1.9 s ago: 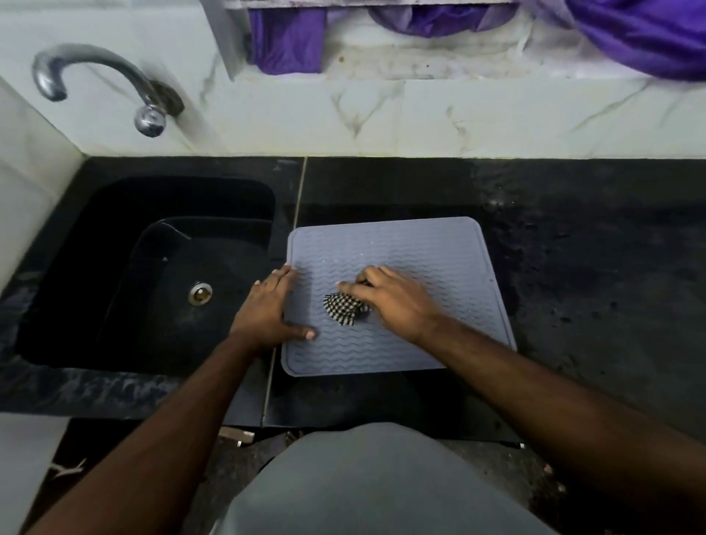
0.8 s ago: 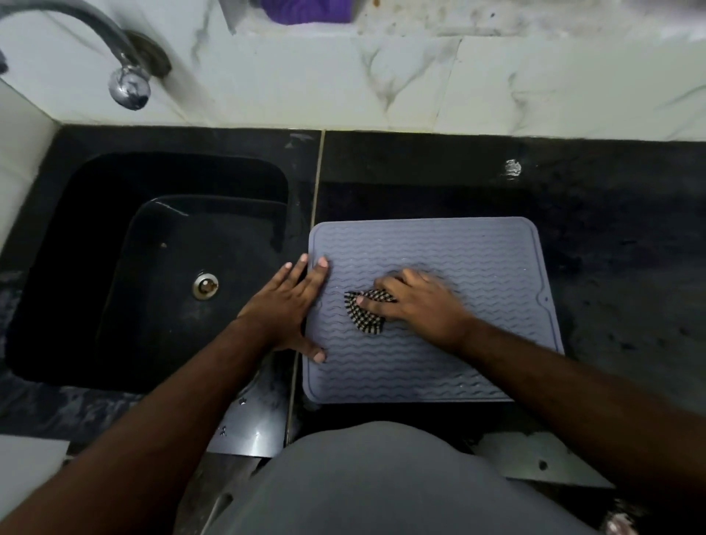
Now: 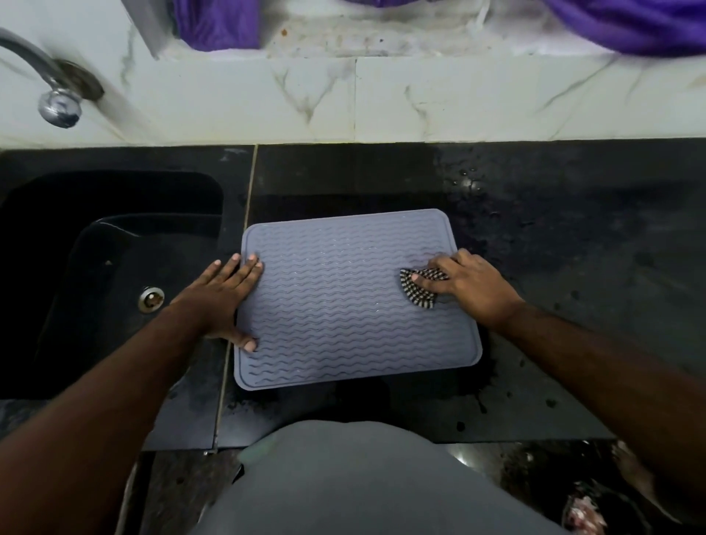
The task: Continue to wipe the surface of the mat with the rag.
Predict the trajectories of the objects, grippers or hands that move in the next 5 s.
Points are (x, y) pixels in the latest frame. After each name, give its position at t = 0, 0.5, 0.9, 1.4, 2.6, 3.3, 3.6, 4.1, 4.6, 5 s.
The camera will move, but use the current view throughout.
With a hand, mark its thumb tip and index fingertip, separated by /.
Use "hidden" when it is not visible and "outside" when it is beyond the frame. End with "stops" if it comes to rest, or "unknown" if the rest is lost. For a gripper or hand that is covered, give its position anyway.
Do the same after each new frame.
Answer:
black and white checkered rag: (424, 286) (416, 273) (277, 310) (256, 310) (386, 299) (387, 273) (284, 271) (272, 278) (360, 271) (416, 266)
right hand: (444, 286)/(411, 275) (428, 273)/(418, 251) (278, 306)/(261, 288) (273, 328)/(255, 297) (404, 305)/(372, 293) (421, 287)/(382, 262) (311, 276)/(278, 261) (292, 282)/(266, 273) (375, 277)/(350, 268) (431, 272)/(406, 264)

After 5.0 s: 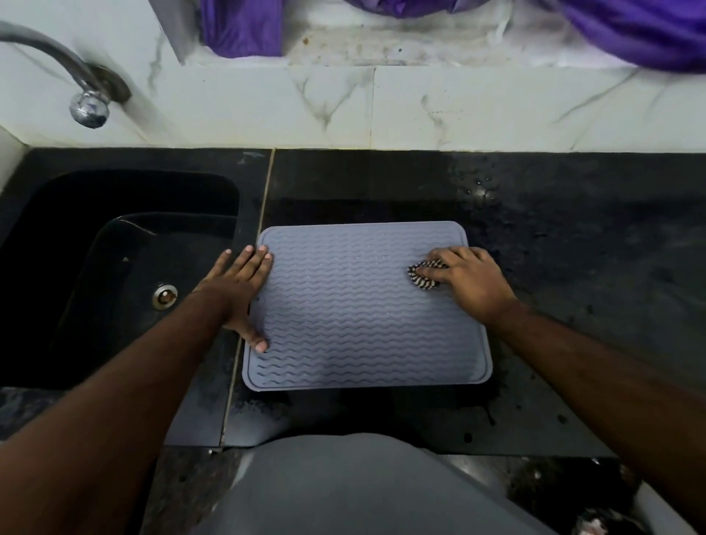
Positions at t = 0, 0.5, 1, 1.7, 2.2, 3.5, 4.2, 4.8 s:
black and white checkered rag: (427, 274) (424, 270) (264, 262) (318, 264) (381, 261) (336, 250) (275, 255) (319, 258)
left hand: (271, 350)/(269, 249) (279, 341)/(271, 252) (267, 308)/(261, 219) (259, 306)/(275, 232) (258, 306)/(274, 232) (265, 307)/(280, 233) (265, 307)/(272, 224) (260, 304)/(278, 227)
right hand: (442, 280)/(417, 271) (453, 279)/(418, 258) (278, 267)/(254, 257) (326, 274)/(310, 262) (394, 269)/(371, 259) (336, 232)/(328, 224) (287, 262)/(278, 243) (334, 262)/(317, 251)

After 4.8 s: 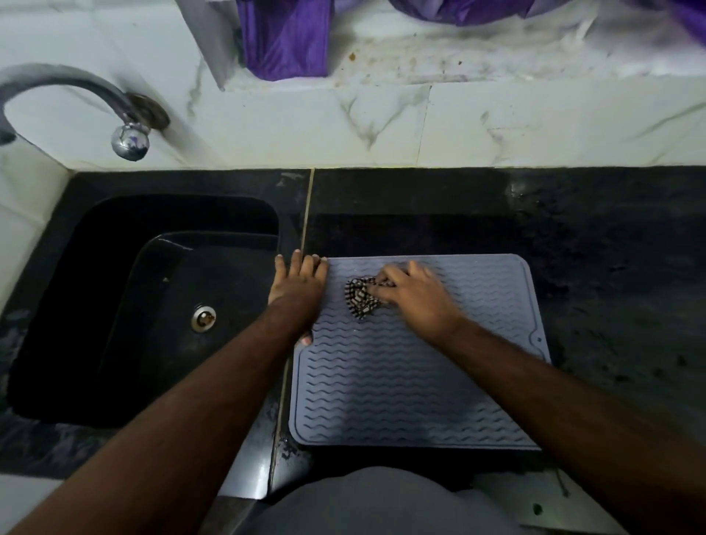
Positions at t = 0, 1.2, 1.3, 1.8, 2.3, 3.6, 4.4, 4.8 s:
black and white checkered rag: (366, 295) (481, 280) (434, 283) (319, 274) (368, 276) (390, 272) (360, 267) (418, 270)
left hand: (304, 342)/(321, 257) (308, 334)/(323, 258) (310, 342)/(323, 255) (315, 345)/(301, 243) (313, 347)/(306, 244) (312, 344)/(309, 244) (311, 335)/(325, 249) (307, 330)/(325, 251)
right hand: (382, 299)/(364, 286) (501, 297)/(489, 272) (455, 298)/(440, 270) (322, 284)/(308, 272) (382, 287)/(362, 268) (413, 286)/(384, 263) (377, 283)/(358, 262) (442, 287)/(414, 263)

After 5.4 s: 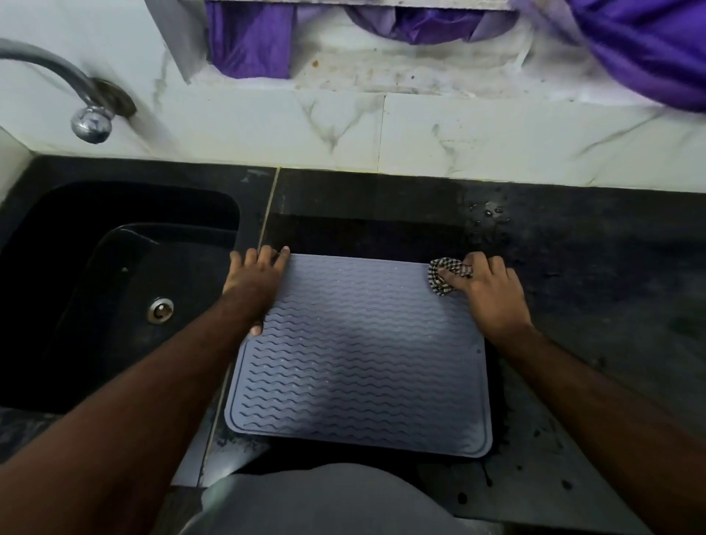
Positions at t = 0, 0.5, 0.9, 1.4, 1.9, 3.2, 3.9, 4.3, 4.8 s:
black and white checkered rag: (448, 275) (469, 319) (359, 373) (248, 389) (244, 375) (254, 279) (236, 343) (240, 395) (247, 442)
left hand: (267, 303)/(282, 246) (288, 307)/(291, 267) (304, 371)/(293, 347) (230, 370)/(244, 370) (205, 344)/(225, 345) (218, 238)/(222, 236) (254, 287)/(248, 238) (266, 305)/(254, 253) (277, 369)/(278, 286)
right hand: (466, 292)/(445, 269) (477, 313)/(473, 292) (354, 348)/(345, 343) (251, 365)/(265, 351) (229, 364)/(243, 348) (258, 294)/(254, 268) (248, 362)/(241, 349) (237, 411)/(239, 395) (247, 466)/(237, 437)

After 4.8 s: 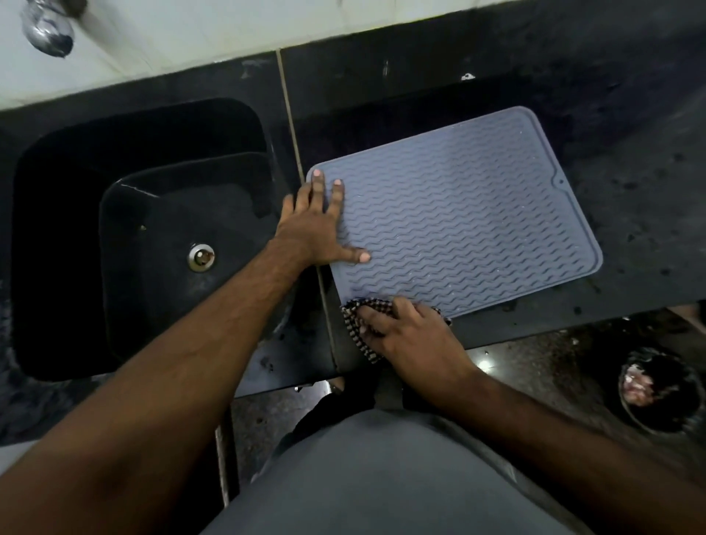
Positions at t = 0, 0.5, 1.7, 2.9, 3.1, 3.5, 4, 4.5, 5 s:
black and white checkered rag: (372, 324) (418, 312) (575, 258) (545, 145) (531, 120) (494, 104) (427, 137) (366, 192) (349, 215)
left hand: (370, 256)/(336, 179) (366, 264)/(336, 177) (517, 313)/(508, 205) (480, 285)/(502, 207) (479, 285)/(498, 208) (481, 285)/(499, 206) (484, 286)/(484, 211) (451, 252)/(442, 235) (345, 216)/(344, 212)
right hand: (383, 342)/(359, 324) (439, 332)/(420, 330) (602, 273)/(572, 266) (553, 147)/(540, 138) (538, 120)/(526, 117) (517, 103)/(500, 90) (454, 144)/(419, 119) (393, 192)/(362, 165) (348, 193)/(334, 189)

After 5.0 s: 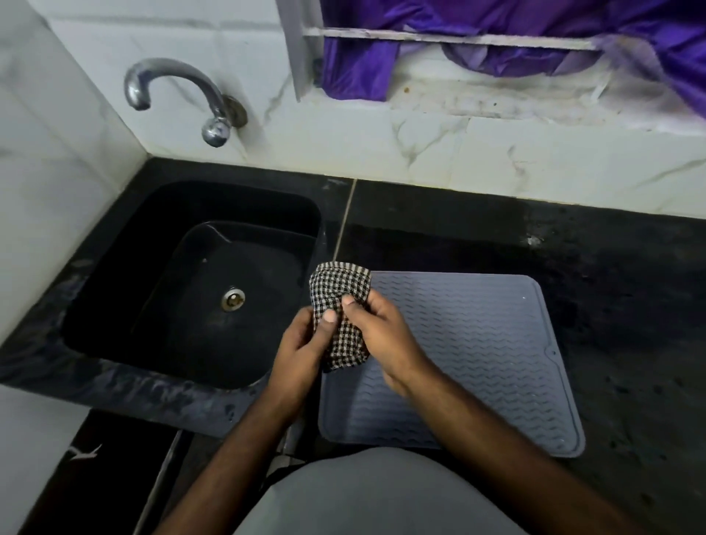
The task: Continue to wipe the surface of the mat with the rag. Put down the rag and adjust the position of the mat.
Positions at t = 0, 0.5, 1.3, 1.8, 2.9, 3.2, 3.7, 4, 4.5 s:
grey ribbed silicone mat: (445, 353) (445, 353) (445, 353) (445, 353) (439, 363) (438, 364) (438, 288) (433, 245) (429, 251)
black and white checkered rag: (340, 313) (309, 326) (301, 377) (281, 364) stops
left hand: (333, 313)/(337, 309) (290, 324)/(298, 322) (277, 359)/(268, 340) (356, 337)/(343, 311) (358, 313)/(335, 299) (356, 278)/(359, 298) (352, 203)/(343, 212) (345, 166)/(336, 179) (358, 181)/(352, 187)
right hand: (343, 297)/(336, 290) (293, 294)/(316, 265) (308, 348)/(318, 323) (392, 345)/(396, 328) (516, 330)/(533, 311) (520, 301)/(533, 300) (546, 236)/(551, 226) (548, 201)/(555, 192) (525, 204)/(526, 204)

